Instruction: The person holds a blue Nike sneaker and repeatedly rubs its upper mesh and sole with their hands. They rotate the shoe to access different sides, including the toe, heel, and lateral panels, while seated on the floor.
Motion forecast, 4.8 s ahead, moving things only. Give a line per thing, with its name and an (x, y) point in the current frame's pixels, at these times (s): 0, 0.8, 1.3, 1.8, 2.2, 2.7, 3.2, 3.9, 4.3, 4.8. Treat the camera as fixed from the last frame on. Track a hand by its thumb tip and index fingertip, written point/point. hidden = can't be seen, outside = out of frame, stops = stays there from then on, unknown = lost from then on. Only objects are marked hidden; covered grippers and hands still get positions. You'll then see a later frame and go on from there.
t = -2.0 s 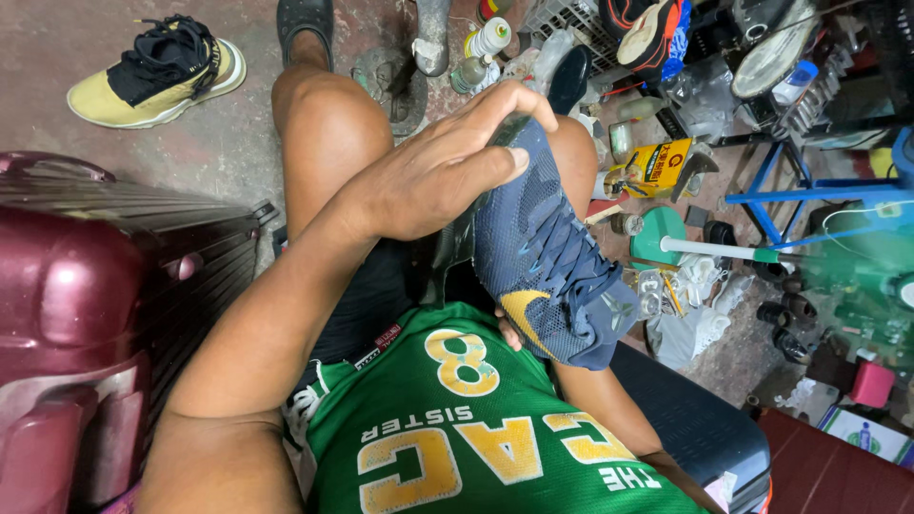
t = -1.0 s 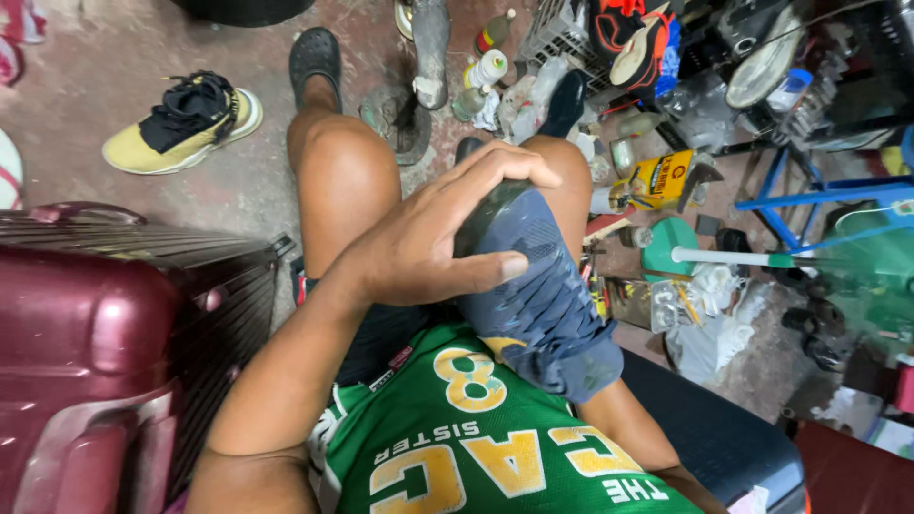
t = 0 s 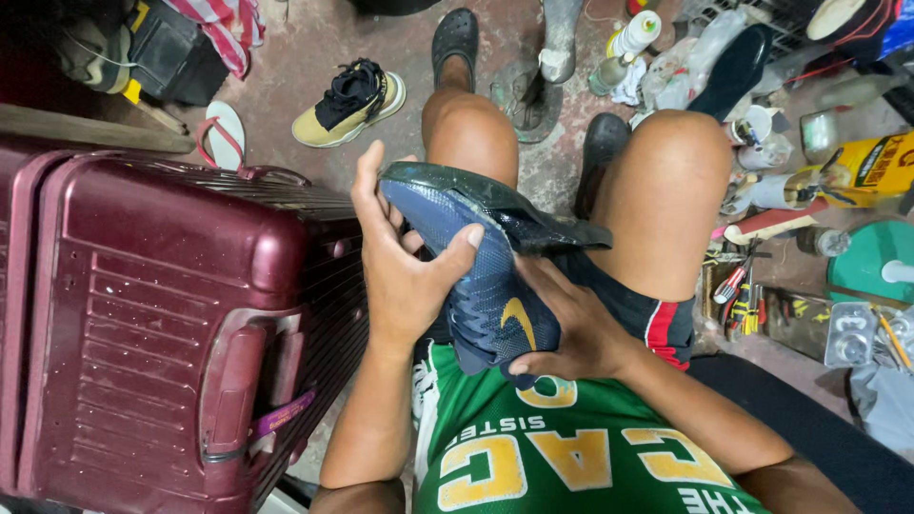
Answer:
blue Nike sneaker with gold swoosh: (478, 264) (470, 279) (470, 281) (470, 290) (481, 288) (481, 284) (485, 281) (493, 287) (498, 278) (503, 282)
left hand: (476, 238)/(373, 150) (473, 249)/(380, 156) (481, 248)/(385, 158) (486, 248)/(383, 159) (481, 248)/(385, 157) (475, 240)/(398, 152) (435, 184)/(456, 182) (450, 201)/(466, 188) (446, 189)/(474, 176) (459, 202)/(473, 170)
right hand: (514, 373)/(521, 254) (500, 212)/(461, 161) (472, 183)/(438, 160) (485, 212)/(448, 187) (485, 229)/(454, 197) (496, 224)/(464, 186) (484, 225)/(474, 168) (504, 221)/(465, 191) (510, 215)/(475, 180) (518, 217)/(484, 191)

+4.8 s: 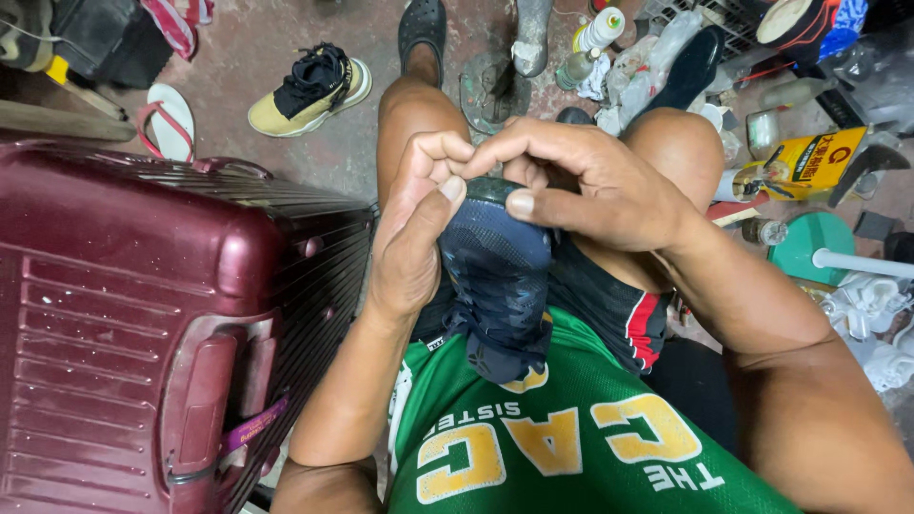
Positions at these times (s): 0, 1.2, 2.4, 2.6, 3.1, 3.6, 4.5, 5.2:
blue Nike sneaker with gold swoosh: (500, 274) (507, 265) (530, 275) (529, 274) (529, 270) (532, 273) (541, 250) (551, 262)
left hand: (455, 189)/(468, 156) (496, 195)/(483, 145) (522, 189)/(527, 190) (520, 178)/(526, 188) (517, 176)/(524, 184) (528, 177)/(531, 188) (507, 201)/(505, 154) (504, 202)/(504, 166)
right hand: (516, 206)/(479, 179) (512, 161)/(488, 154) (550, 206)/(532, 189) (553, 201)/(532, 184) (559, 186)/(540, 175) (545, 182)/(546, 181) (569, 202)/(558, 152) (568, 206)/(542, 178)

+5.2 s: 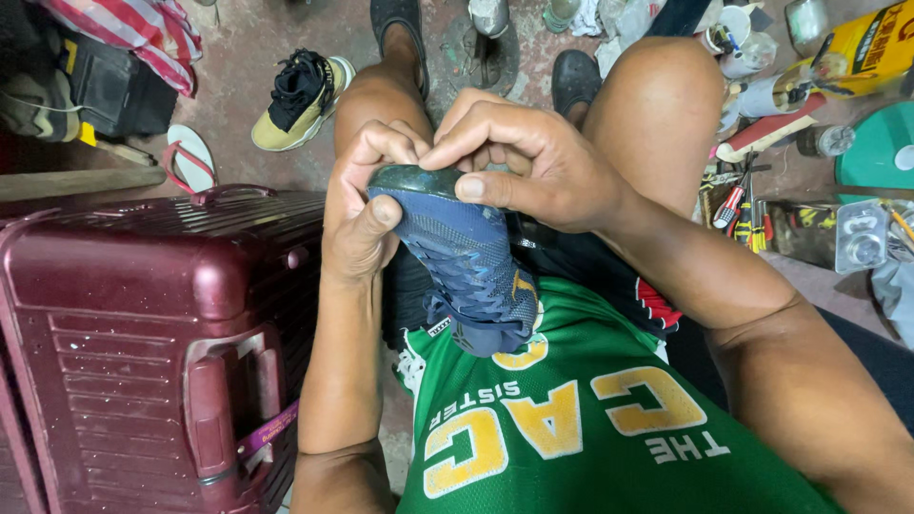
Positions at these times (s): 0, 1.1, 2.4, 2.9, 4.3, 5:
blue Nike sneaker with gold swoosh: (464, 254) (460, 265) (454, 258) (443, 261) (445, 264) (455, 259)
left hand: (388, 206)/(409, 162) (318, 198)/(370, 164) (306, 186)/(366, 159) (286, 203)/(348, 168) (292, 206)/(351, 168) (325, 199)/(371, 165)
right hand: (465, 194)/(439, 169) (455, 232)/(425, 201) (447, 207)/(426, 170) (462, 260)/(449, 204) (437, 215)/(428, 192) (438, 207)/(426, 180)

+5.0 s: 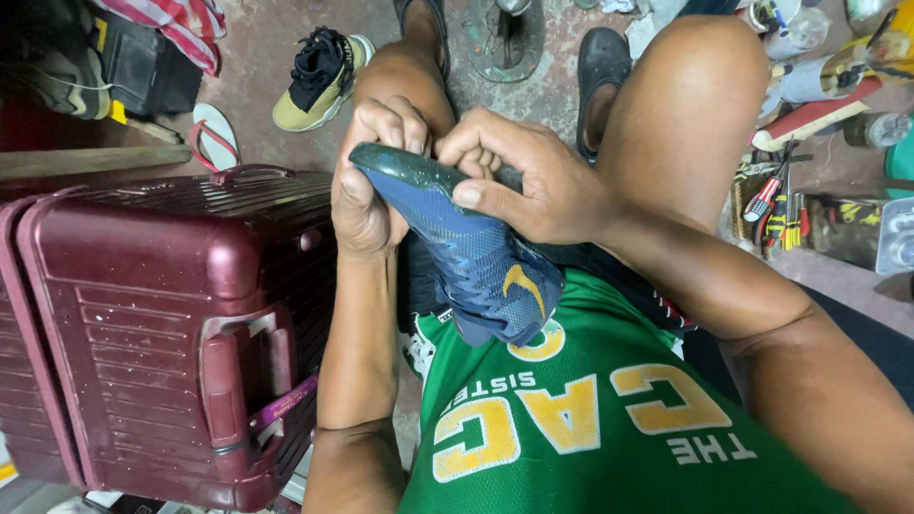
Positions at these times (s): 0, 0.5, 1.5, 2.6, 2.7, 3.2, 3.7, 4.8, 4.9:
blue Nike sneaker with gold swoosh: (471, 243) (489, 220) (504, 248) (453, 105) (471, 112) (488, 63) (505, 44) (438, 135) (429, 138)
left hand: (344, 178)/(391, 145) (451, 173)/(434, 120) (515, 200)/(487, 140) outside outside (405, 51)/outside (401, 63)/outside (366, 147)/(307, 82) (352, 148)/(290, 89)
right hand: (455, 189)/(445, 161) (507, 212)/(493, 110) (515, 140)/(521, 143) (529, 297)/(577, 164) (522, 269)/(576, 171) (564, 208)/(615, 159) (578, 211)/(608, 159) (532, 232)/(539, 198) (526, 235)/(529, 202)

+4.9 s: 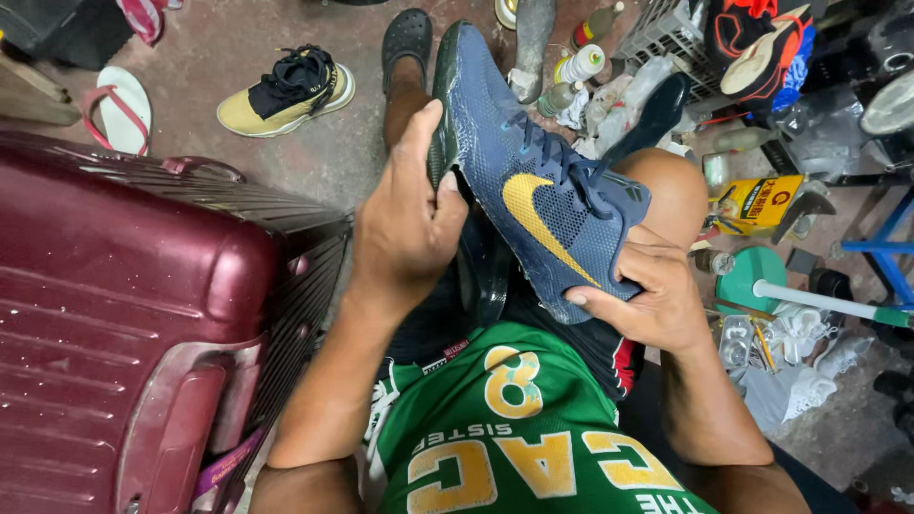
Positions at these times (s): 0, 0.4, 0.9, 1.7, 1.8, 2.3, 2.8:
blue Nike sneaker with gold swoosh: (526, 190) (524, 185) (525, 180) (520, 177) (528, 175) (539, 179) (549, 173)
left hand: (446, 177)/(420, 101) (431, 182)/(415, 115) (434, 164)/(424, 124) (453, 145)/(426, 147) (447, 141)/(429, 142) (468, 143)/(447, 143) (466, 114)/(462, 119)
right hand: (575, 298)/(586, 268) (563, 295)/(571, 268) (556, 295)/(567, 275) (557, 290)/(566, 267) (558, 289)/(570, 268) (563, 294)/(571, 270) (570, 278)/(573, 250)

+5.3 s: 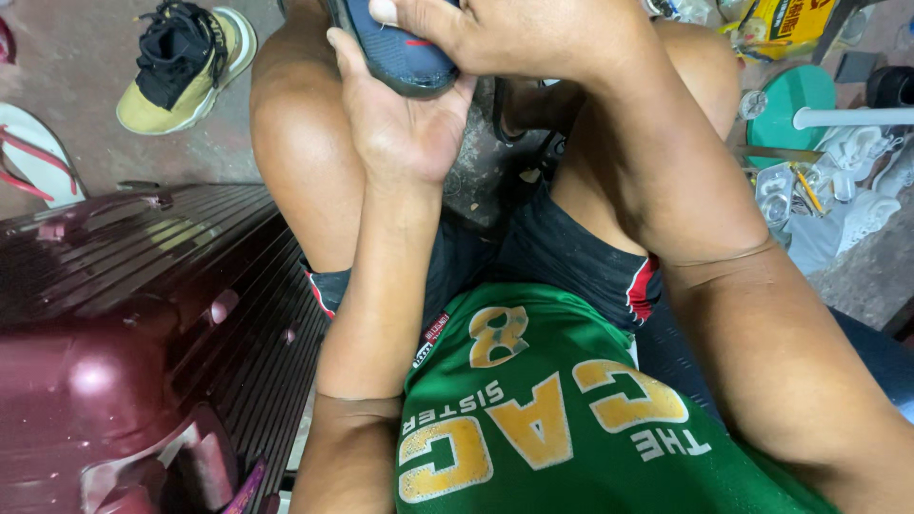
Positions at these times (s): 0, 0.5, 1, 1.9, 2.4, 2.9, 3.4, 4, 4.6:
blue Nike sneaker with gold swoosh: (404, 36) (389, 52) (434, 67) outside (515, 6) (488, 20) outside outside outside
left hand: (320, 32)/outside (317, 45)/outside (418, 110)/(344, 17) (551, 144)/(518, 82) (543, 72)/(538, 64) (525, 28)/(535, 45) (531, 35)/(536, 21) (543, 95)/(537, 54) (527, 135)/(520, 91)

